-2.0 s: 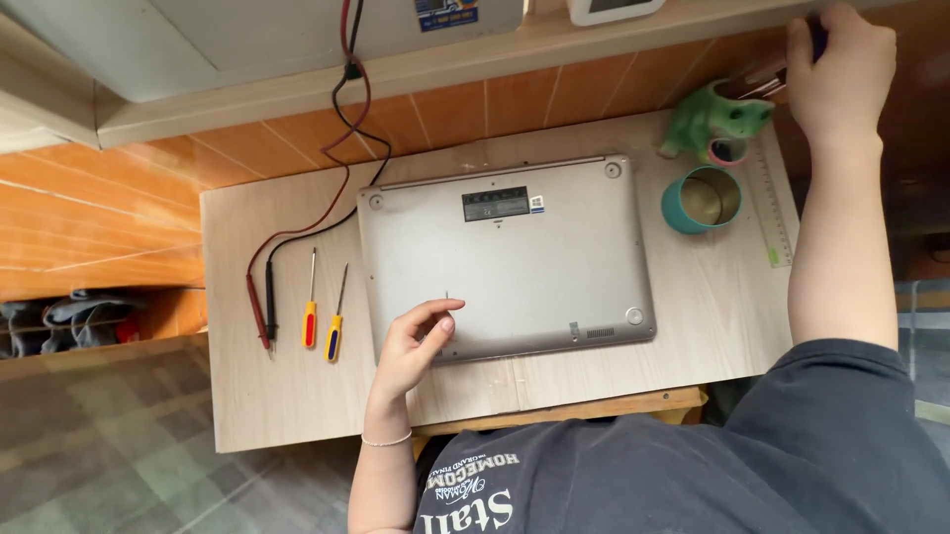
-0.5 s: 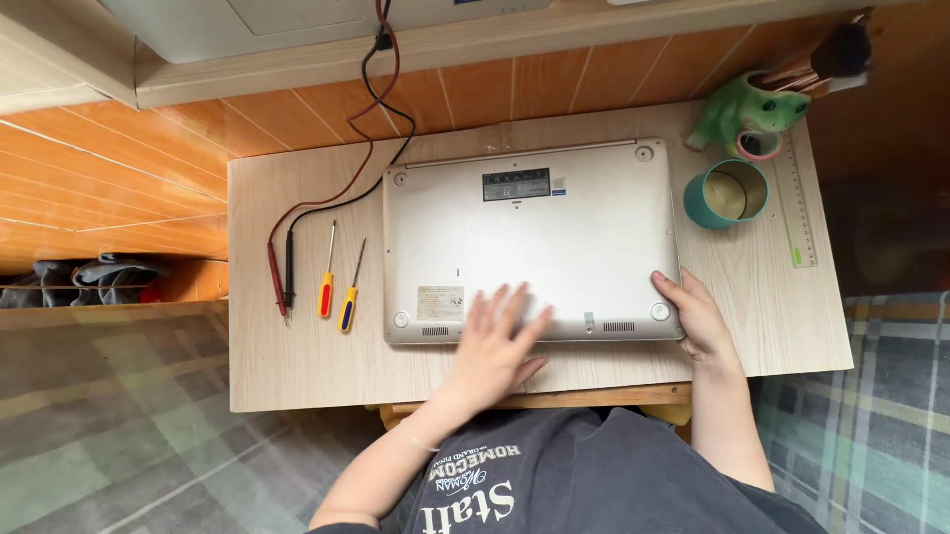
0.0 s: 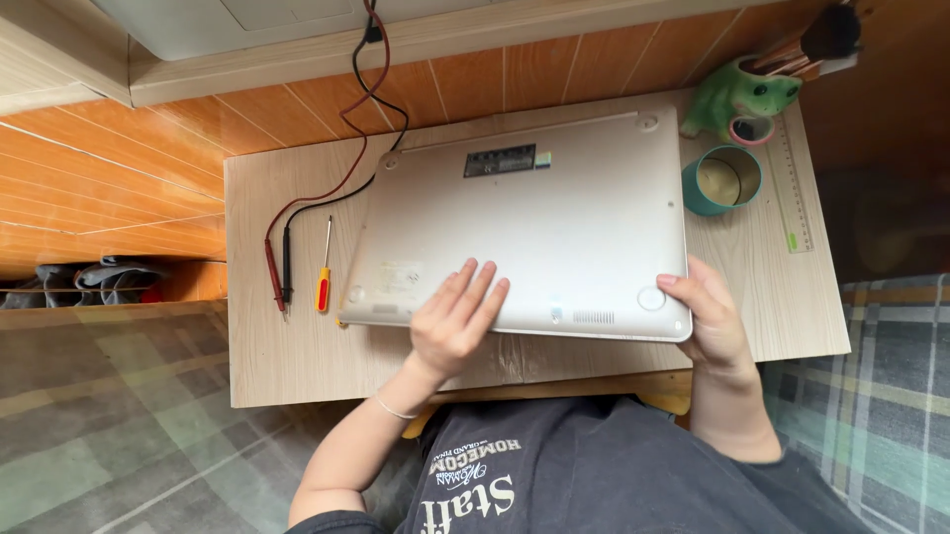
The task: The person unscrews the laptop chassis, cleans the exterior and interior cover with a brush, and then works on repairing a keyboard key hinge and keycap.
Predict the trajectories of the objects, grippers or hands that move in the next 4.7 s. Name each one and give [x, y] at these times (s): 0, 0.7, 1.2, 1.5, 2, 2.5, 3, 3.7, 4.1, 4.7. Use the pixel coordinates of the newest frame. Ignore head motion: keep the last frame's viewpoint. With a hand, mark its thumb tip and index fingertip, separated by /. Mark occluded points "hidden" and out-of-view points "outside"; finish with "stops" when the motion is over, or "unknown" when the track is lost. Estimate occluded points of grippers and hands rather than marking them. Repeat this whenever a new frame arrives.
silver ASUS laptop: [520, 230] [493, 216] [499, 225] [495, 207] [283, 252] [475, 246] [521, 266] [526, 243] stops
left hand: [485, 299]/[504, 274] [389, 290]/[395, 269] [372, 320]/[377, 286] [355, 325]/[355, 290] [339, 372]/[316, 359] [475, 352]/[474, 340] [502, 337]/[513, 335] [512, 311]/[535, 324] [521, 315]/[553, 338] [530, 312]/[546, 318]
right hand: [667, 276]/[643, 253] [520, 268]/[510, 244] [490, 204]/[466, 193] [480, 221]/[474, 194] [489, 247]/[490, 192] [527, 161]/[554, 142] [535, 191]/[564, 178] [540, 169]/[573, 148] [543, 167]/[572, 148] [806, 58]/[819, 42]

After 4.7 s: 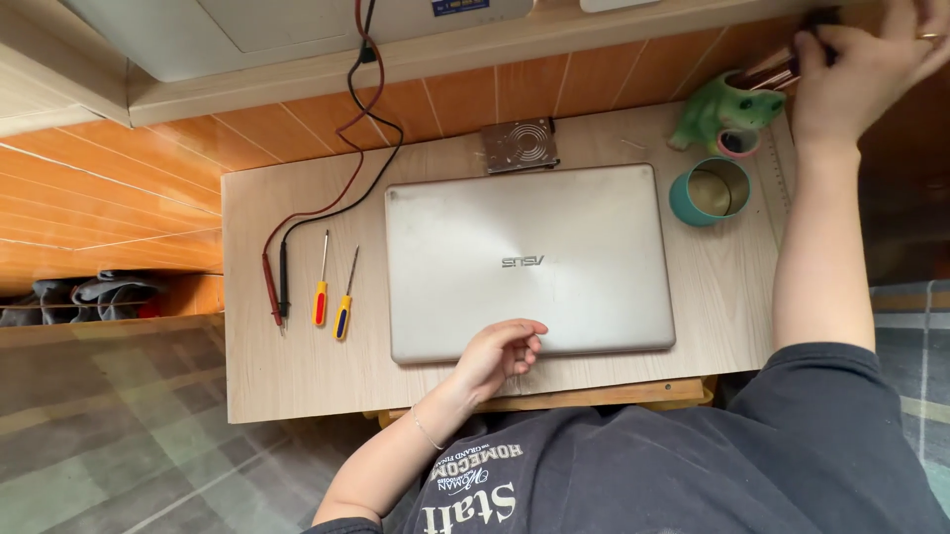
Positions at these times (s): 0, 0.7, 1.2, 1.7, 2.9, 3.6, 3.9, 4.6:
red-handled makeup brush: [794, 52] [586, 278] [623, 287] [576, 265] [564, 321] [540, 361] [908, 118] [764, 49]
left hand: [528, 329]/[543, 334] [582, 269]/[594, 273] [613, 294]/[625, 288] [571, 266]/[576, 270] [572, 344]/[563, 349] [562, 376]/[583, 354] [522, 324]/[531, 284] [504, 319]/[508, 295]
right hand: [804, 63]/[817, 48] [649, 247]/[659, 257] [705, 222]/[711, 250] [703, 221]/[707, 248] [685, 222]/[691, 251] [584, 310]/[562, 287] [872, 93]/[872, 91] [765, 34]/[783, 21]

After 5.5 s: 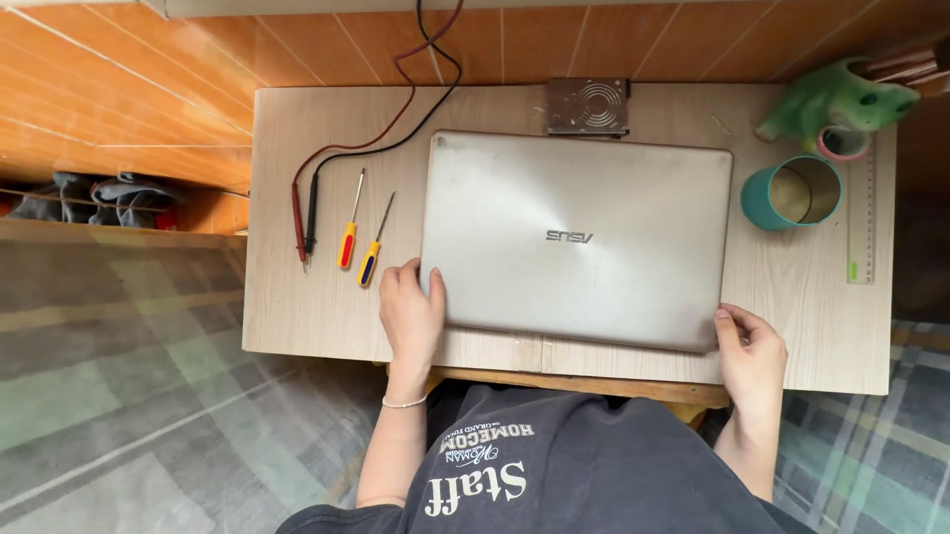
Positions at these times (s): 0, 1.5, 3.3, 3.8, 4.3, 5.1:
silver ASUS laptop: [574, 240] [582, 234] [580, 158] [585, 165] [580, 188] [580, 188]
left hand: [435, 273]/[417, 261] [537, 313]/[564, 286] unknown
right hand: [721, 314]/[725, 308] [729, 294]/[734, 284] [665, 294]/[724, 266] [665, 302]/[722, 274] [655, 294]/[682, 260] [595, 258]/[595, 239]

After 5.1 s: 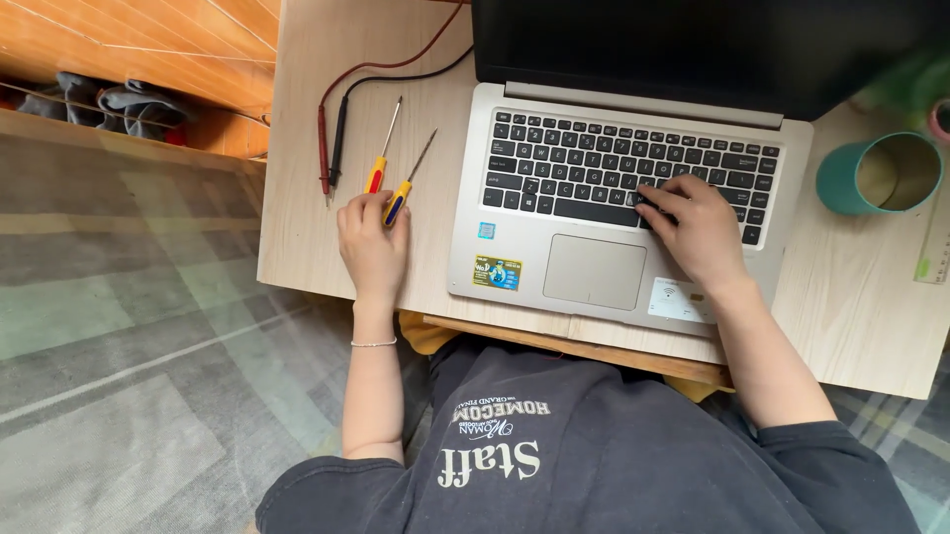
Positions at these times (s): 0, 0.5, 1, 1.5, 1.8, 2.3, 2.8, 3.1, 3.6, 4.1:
black keycap: [644, 199] [656, 182] [667, 187] [663, 194] [657, 191] [627, 156] hidden hidden hidden hidden
left hand: [404, 212]/[389, 196] [411, 204]/[402, 187] [412, 203]/[403, 185] [606, 198]/[607, 180] [649, 195]/[653, 180] [618, 158]/[621, 151] [617, 192]/[616, 189] [599, 205]/[597, 202] stops
right hand: [639, 209]/[642, 189] [667, 179]/[667, 178] [680, 181]/[671, 196] [678, 188]/[668, 194] [664, 195]/[656, 198] [668, 195]/[667, 183] [662, 199]/[661, 185] [695, 193]/[693, 179] outside outside

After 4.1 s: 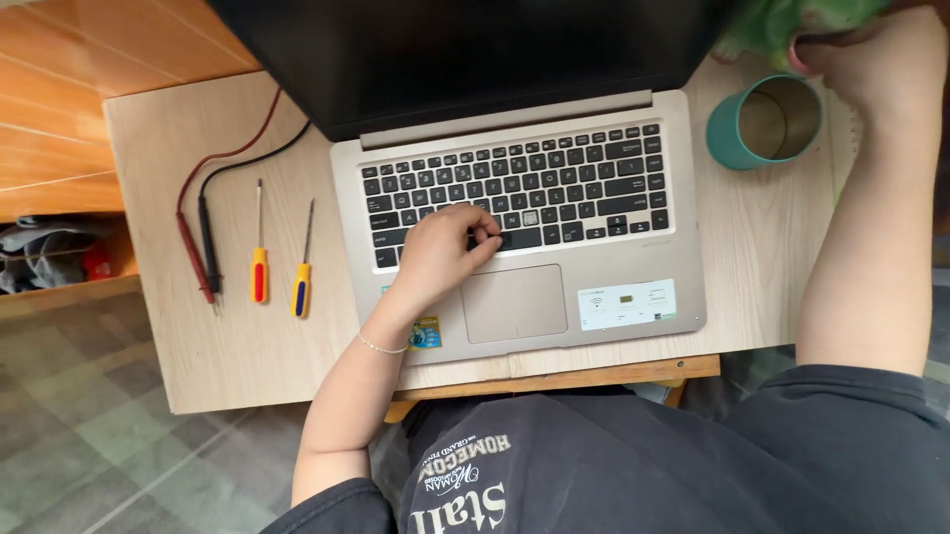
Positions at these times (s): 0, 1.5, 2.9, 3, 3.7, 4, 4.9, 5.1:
bunch of spare black keycaps: hidden [814, 49] [810, 48] [813, 48] [870, 56] [837, 80] [791, 108] [793, 103]
right hand: [803, 56]/[823, 45] [836, 47]/[840, 40] [808, 53]/[804, 70] [813, 51]/[809, 71] [882, 44]/[855, 88] [854, 71]/[815, 100] [800, 103]/[798, 87] [806, 96]/[800, 85]

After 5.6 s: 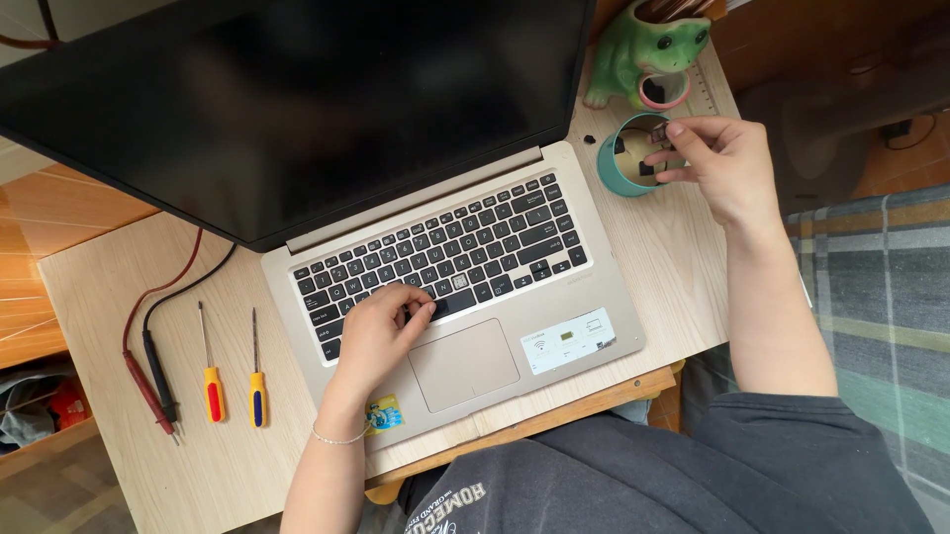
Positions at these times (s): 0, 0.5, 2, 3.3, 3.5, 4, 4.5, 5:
bunch of spare black keycaps: [662, 136] [646, 155] [626, 229] stops
black replacement keycap: hidden hidden [650, 183] [456, 317] [455, 315] [472, 334] [472, 316] [470, 311]
small key hinge clip: hidden hidden [382, 344] [415, 362] [436, 353] [442, 364] [442, 371] [424, 365]
left hand: [431, 309]/[429, 304] [458, 284]/[449, 271] [380, 353]/[384, 351] [413, 374]/[418, 368] [428, 367]/[436, 356] [432, 375]/[438, 367] [432, 384]/[437, 369] [418, 387]/[422, 374]
right hand: [672, 125]/[660, 125] [656, 146]/[642, 150] [658, 187]/[655, 172] [462, 317]/[459, 307] [468, 315]/[464, 299] [487, 342]/[468, 318] [489, 312]/[484, 314] [485, 307]/[480, 306]

